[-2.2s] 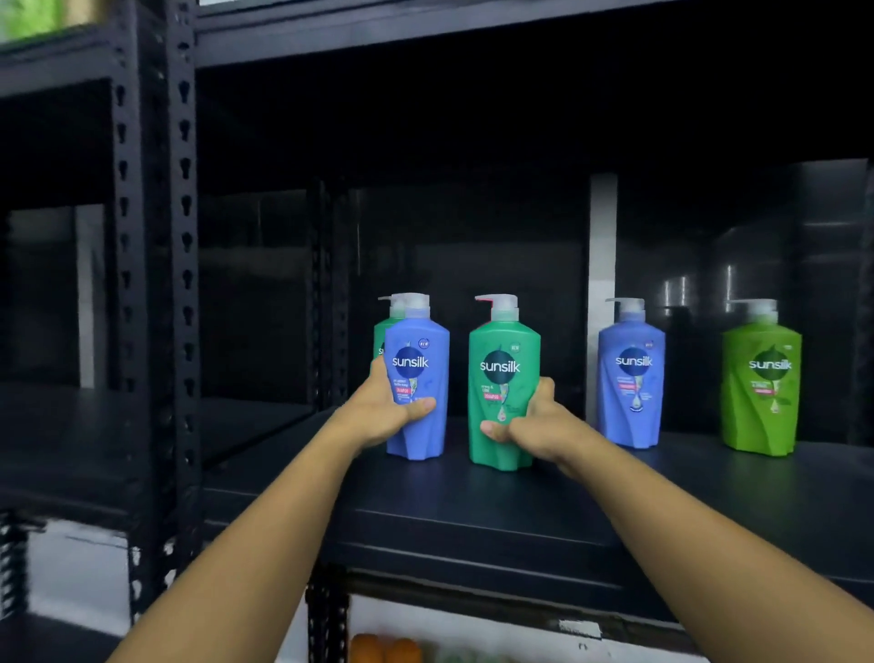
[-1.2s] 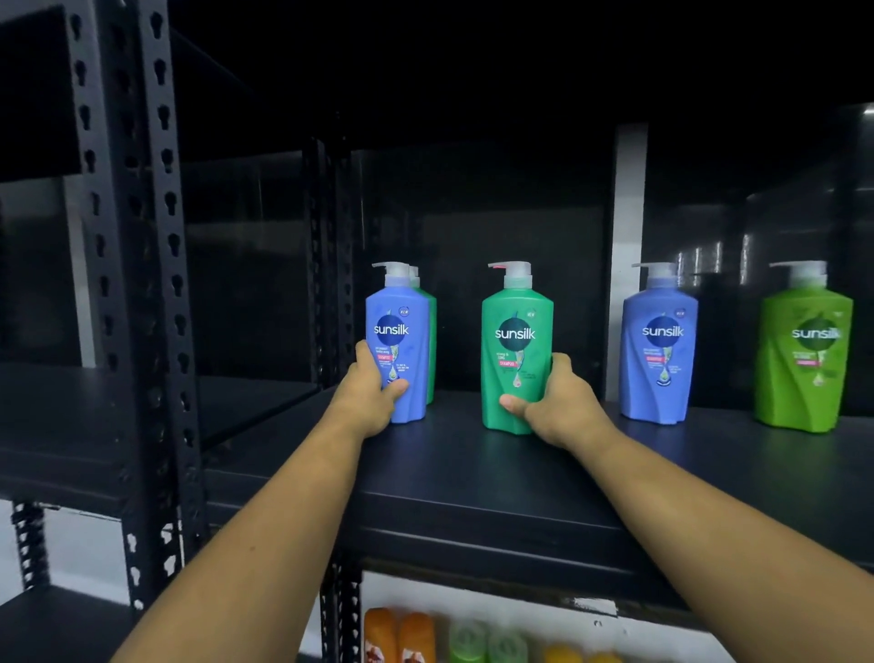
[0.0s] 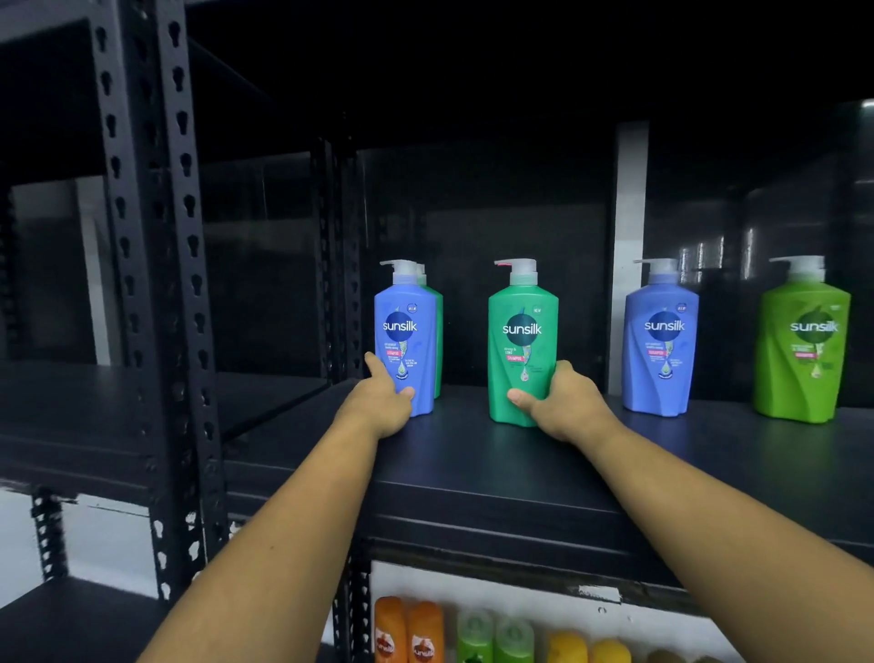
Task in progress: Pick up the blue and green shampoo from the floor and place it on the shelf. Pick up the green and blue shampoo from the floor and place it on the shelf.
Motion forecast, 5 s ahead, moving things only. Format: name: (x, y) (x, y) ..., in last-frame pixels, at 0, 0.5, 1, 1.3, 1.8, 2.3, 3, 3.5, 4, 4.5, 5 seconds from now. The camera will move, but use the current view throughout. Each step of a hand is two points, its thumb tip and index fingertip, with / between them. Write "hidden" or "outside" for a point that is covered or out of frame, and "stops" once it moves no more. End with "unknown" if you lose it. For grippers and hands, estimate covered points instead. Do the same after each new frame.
teal green pump shampoo bottle: (523, 351) (552, 343) stops
left hand: (406, 390)/(364, 353) (444, 442)/(426, 427) (525, 641)/(517, 572) outside outside outside outside outside outside outside outside
right hand: (510, 394)/(547, 381) (530, 436)/(547, 444) (599, 661)/(561, 562) outside outside outside outside outside outside unknown

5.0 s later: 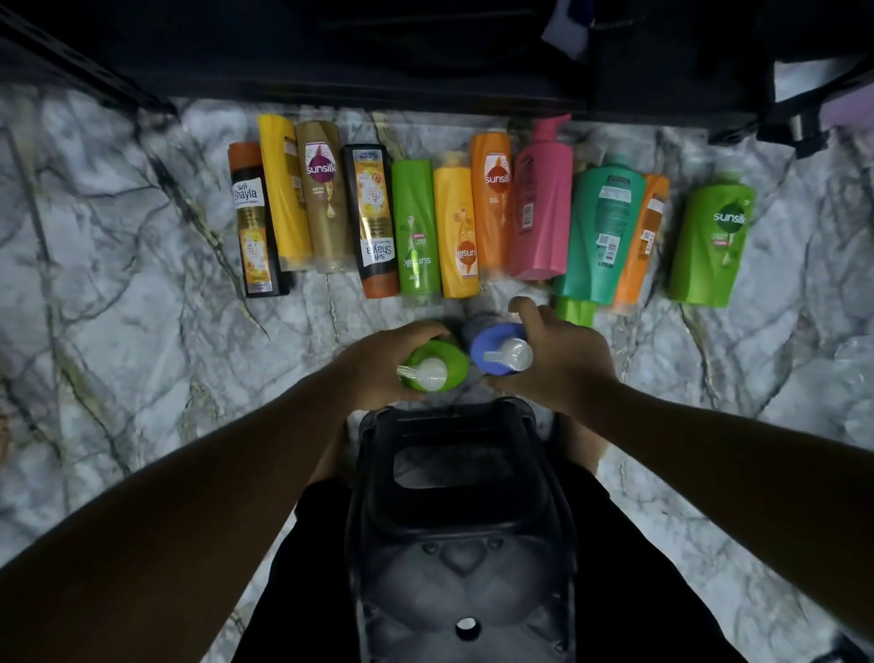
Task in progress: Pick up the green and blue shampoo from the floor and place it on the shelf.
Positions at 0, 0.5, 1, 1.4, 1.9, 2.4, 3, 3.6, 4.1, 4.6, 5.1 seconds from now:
blue pump shampoo bottle: (498, 347) (488, 352) (527, 369) hidden hidden hidden hidden hidden hidden hidden hidden
right hand: (491, 386)/(512, 316) (494, 385)/(486, 320) (513, 403)/(510, 321) unknown

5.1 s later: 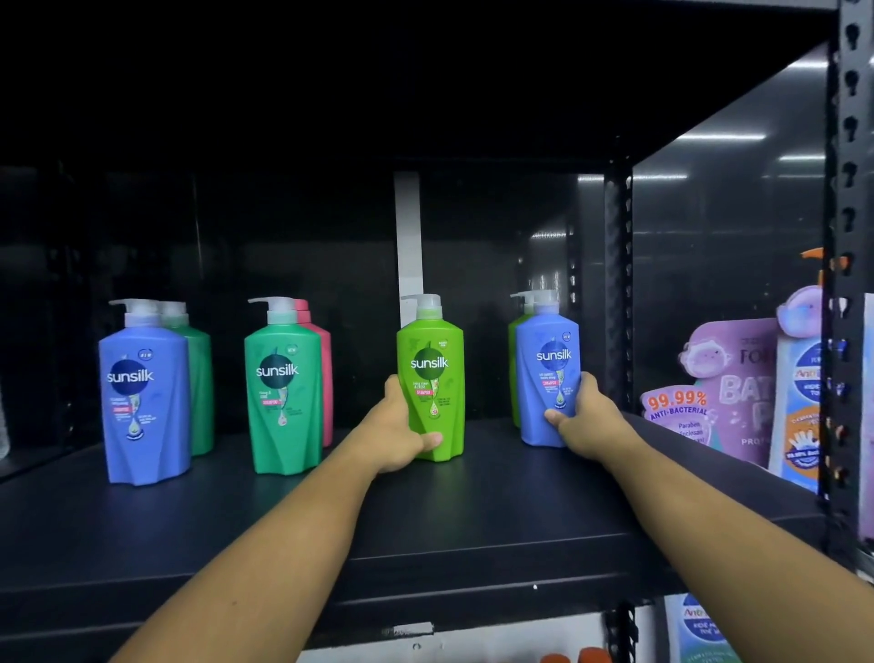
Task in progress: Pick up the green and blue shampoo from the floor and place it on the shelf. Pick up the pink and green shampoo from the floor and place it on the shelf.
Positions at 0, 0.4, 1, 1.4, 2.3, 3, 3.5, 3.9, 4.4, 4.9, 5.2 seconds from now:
left hand: (440, 439)/(414, 389) (440, 438)/(413, 400) (436, 477)/(406, 495) (430, 600)/(436, 543) unknown
right hand: (549, 412)/(571, 387) (552, 424)/(574, 411) (522, 470)/(546, 484) (484, 611)/(472, 544) unknown

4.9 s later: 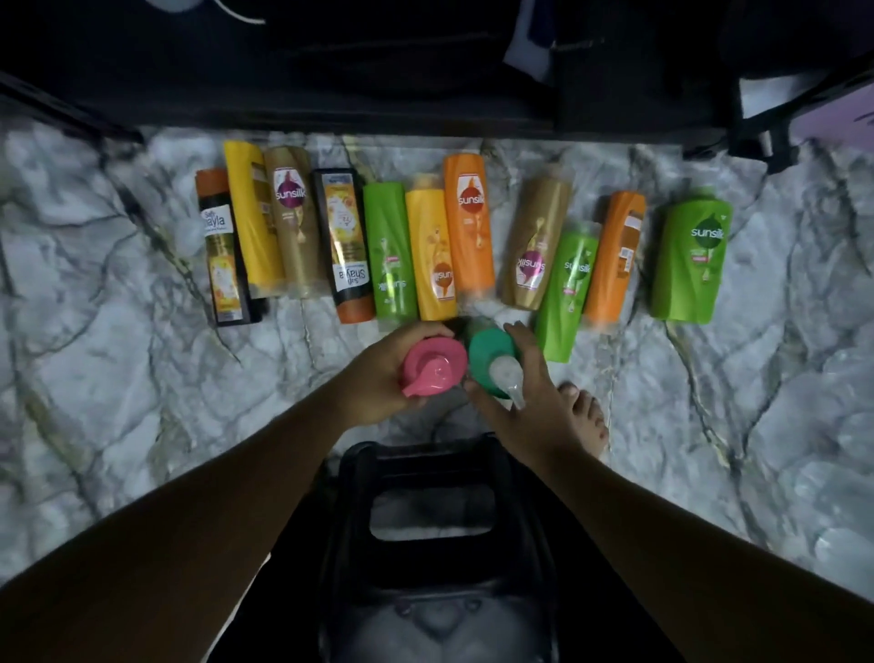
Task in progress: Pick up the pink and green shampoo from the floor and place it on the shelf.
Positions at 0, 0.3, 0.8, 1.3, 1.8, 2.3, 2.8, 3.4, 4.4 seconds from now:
pink pump shampoo bottle: (433, 366) (417, 375) (417, 375) (420, 372) (421, 449) hidden hidden hidden hidden
teal green pump shampoo bottle: (493, 360) (499, 367) (489, 361) (492, 370) (696, 486) hidden hidden hidden hidden
left hand: (433, 407)/(451, 335) (413, 411)/(426, 335) (416, 413)/(426, 332) (419, 415)/(422, 340) (436, 505)/(440, 360) unknown
right hand: (476, 386)/(508, 326) (535, 403)/(489, 316) (474, 400)/(498, 317) (497, 394)/(493, 330) (598, 509)/(641, 375) unknown

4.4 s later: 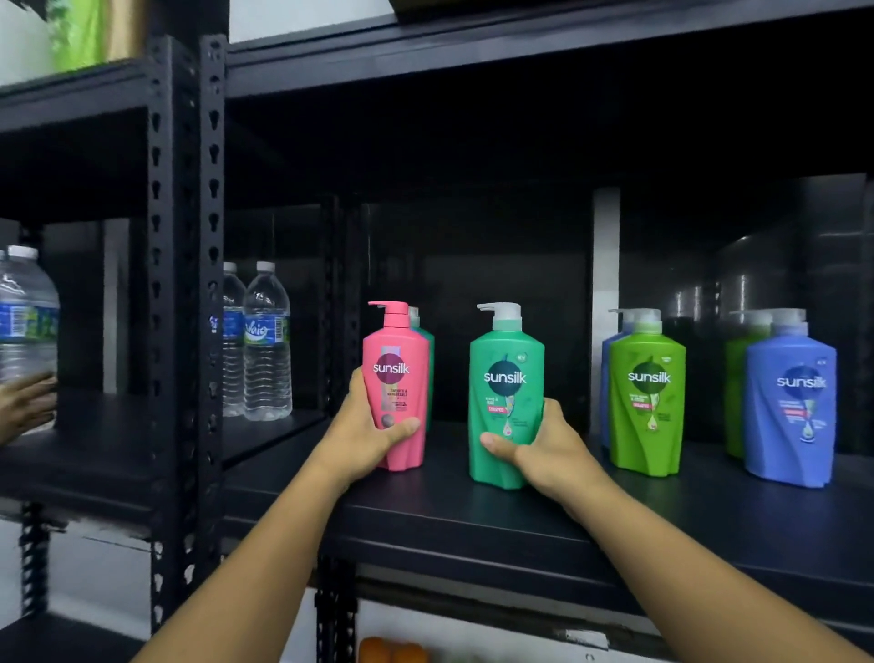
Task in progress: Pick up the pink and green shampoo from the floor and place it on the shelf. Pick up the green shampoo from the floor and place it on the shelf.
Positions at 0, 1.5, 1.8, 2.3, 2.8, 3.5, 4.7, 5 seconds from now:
left hand: (417, 427)/(391, 375) (488, 509)/(472, 515) (600, 641)/(583, 559) outside unknown
right hand: (481, 443)/(518, 416) (532, 524)/(533, 519) outside/(619, 587) outside unknown

